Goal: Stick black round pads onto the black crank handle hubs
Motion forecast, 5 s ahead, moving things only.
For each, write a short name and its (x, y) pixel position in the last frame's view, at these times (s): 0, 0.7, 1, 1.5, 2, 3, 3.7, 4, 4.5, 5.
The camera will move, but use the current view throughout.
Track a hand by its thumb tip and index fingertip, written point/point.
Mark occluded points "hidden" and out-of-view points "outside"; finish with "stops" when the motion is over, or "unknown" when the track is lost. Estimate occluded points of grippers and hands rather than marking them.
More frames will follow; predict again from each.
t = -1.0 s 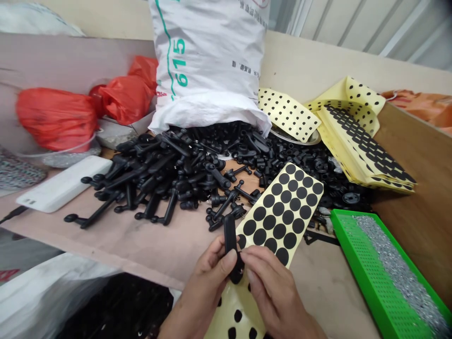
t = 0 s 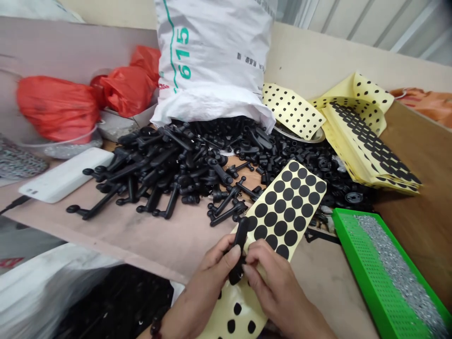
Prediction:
black crank handle: (239, 249) (244, 256) (245, 255) (245, 253) (241, 251) (235, 256) (234, 259) (235, 266) (246, 276) (235, 265)
left hand: (238, 245)/(239, 234) (242, 251)/(246, 240) (240, 249)/(243, 241) (245, 256)/(248, 241) (243, 261)/(246, 237) (217, 237)/(239, 248) (244, 268)/(246, 239) (244, 275)/(260, 247) (252, 269)/(268, 278) (243, 258)/(258, 248)
right hand: (251, 265)/(249, 273) (253, 272)/(254, 286) (254, 268)/(259, 279) (254, 268)/(257, 279) (244, 265)/(253, 273) (252, 255)/(249, 254) (257, 256)/(249, 243) (256, 264)/(248, 254) (252, 262)/(254, 272) (250, 262)/(244, 259)

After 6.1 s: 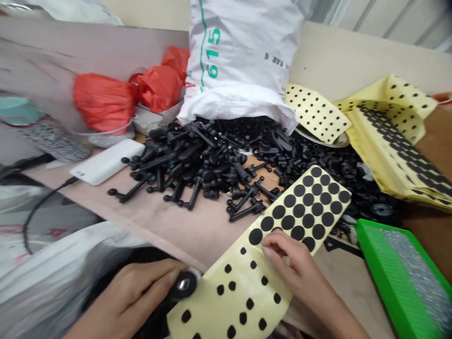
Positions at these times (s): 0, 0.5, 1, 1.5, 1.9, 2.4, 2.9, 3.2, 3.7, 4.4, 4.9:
black crank handle: (177, 288) (231, 274) (241, 256) (239, 243) (239, 245) (237, 244) (238, 243) (236, 240) (238, 243) (241, 247) (242, 246)
left hand: (186, 272)/(198, 278) (235, 283)/(248, 268) (225, 259)/(226, 225) (236, 243)/(211, 214) (235, 241)/(231, 219) (243, 257)/(248, 233) (244, 257)/(247, 233) (243, 252)/(245, 229) (243, 255)/(250, 232) (245, 263)/(257, 241) (247, 262)/(259, 239)
right hand: (267, 250)/(264, 255) (244, 284)/(236, 270) (263, 267)/(263, 251) (254, 262)/(257, 249) (272, 272)/(260, 261) (266, 270)/(254, 256) (263, 269)/(252, 265) (262, 274)/(254, 246) (262, 275)/(253, 256) (262, 277)/(253, 276) (268, 264)/(258, 262)

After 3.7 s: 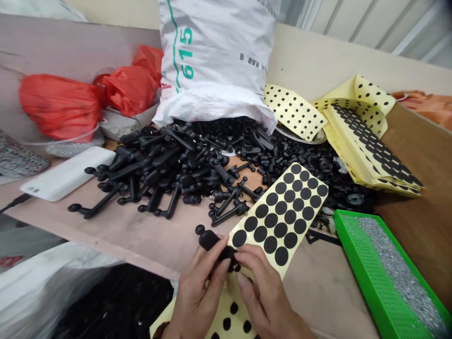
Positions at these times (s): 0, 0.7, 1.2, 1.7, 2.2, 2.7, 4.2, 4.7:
black crank handle: (218, 249) (222, 253) (223, 251) (225, 254) (229, 251) (225, 250) (227, 251) (233, 255)
left hand: (225, 261)/(229, 236) (227, 268)/(237, 244) (229, 267)/(238, 242) (230, 272)/(240, 247) (234, 267)/(241, 242) (230, 262)/(234, 237) (231, 268)/(241, 242) (234, 269)/(244, 241)
right hand: (244, 278)/(234, 261) (244, 280)/(234, 281) (250, 266)/(239, 266) (248, 263)/(245, 275) (246, 267)/(249, 273) (248, 268)/(236, 267) (247, 264)/(246, 272) (247, 267)/(253, 274)

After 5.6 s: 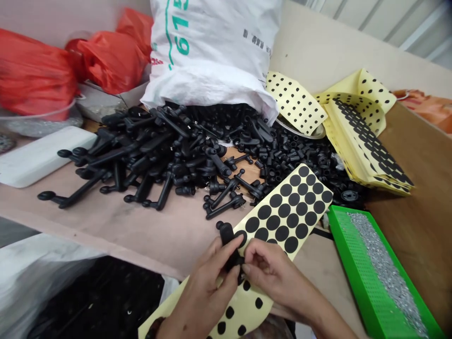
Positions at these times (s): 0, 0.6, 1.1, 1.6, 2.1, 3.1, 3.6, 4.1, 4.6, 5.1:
black crank handle: (231, 248) (234, 253) (235, 254) (236, 261) (236, 262) (209, 268) (215, 267) (137, 294) hidden hidden
yellow sheet of black round pads: (251, 244) (251, 244) (251, 244) (251, 244) (251, 244) (251, 244) (251, 244) (246, 257) (252, 258) (253, 256)
left hand: (234, 265)/(246, 237) (236, 268)/(248, 241) (240, 268)/(248, 245) (244, 266)/(248, 248) (247, 254)/(246, 248) (213, 263)/(216, 242) (227, 268)/(226, 241) (140, 310)/(159, 280) (238, 279)/(245, 252) unknown
right hand: (247, 267)/(253, 271) (253, 270)/(258, 279) (254, 270)/(261, 275) (249, 272)/(257, 273) (247, 255)/(248, 260) (225, 266)/(239, 288) (231, 266)/(241, 286) (249, 243)/(243, 243) (252, 246)/(248, 245) (255, 241)/(249, 241)

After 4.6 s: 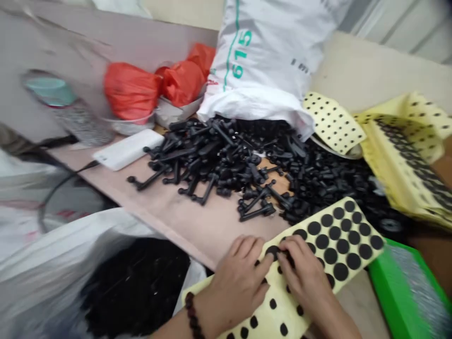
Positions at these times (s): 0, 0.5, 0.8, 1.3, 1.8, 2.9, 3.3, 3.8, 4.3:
black crank handle: (256, 213) (256, 213) (256, 213) (257, 206) (272, 228) (275, 249) stops
yellow sheet of black round pads: (282, 266) (286, 263) (287, 260) (316, 252) stops
black round pad: (273, 252) (273, 252) (273, 251) (284, 248) (297, 245) (289, 247) stops
right hand: (283, 254)/(279, 252) (286, 250)/(281, 249) (284, 255)/(285, 262) (283, 257)/(279, 264) (314, 246)/(315, 254) (304, 246)/(304, 253) (304, 247)/(305, 255) (303, 247)/(304, 256) (300, 248)/(303, 257)

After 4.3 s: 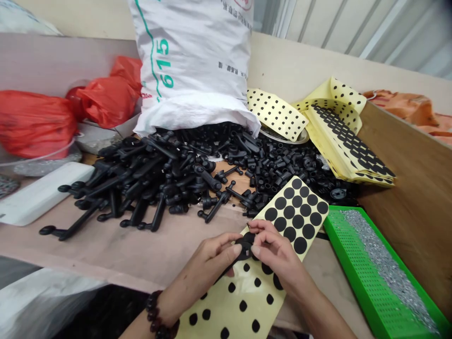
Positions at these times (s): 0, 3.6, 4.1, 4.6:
yellow sheet of black round pads: (256, 257) (256, 257) (243, 252) (244, 251)
right hand: (253, 247)/(257, 255) (270, 220)/(263, 217) (257, 237)/(249, 236) (257, 235)/(250, 238)

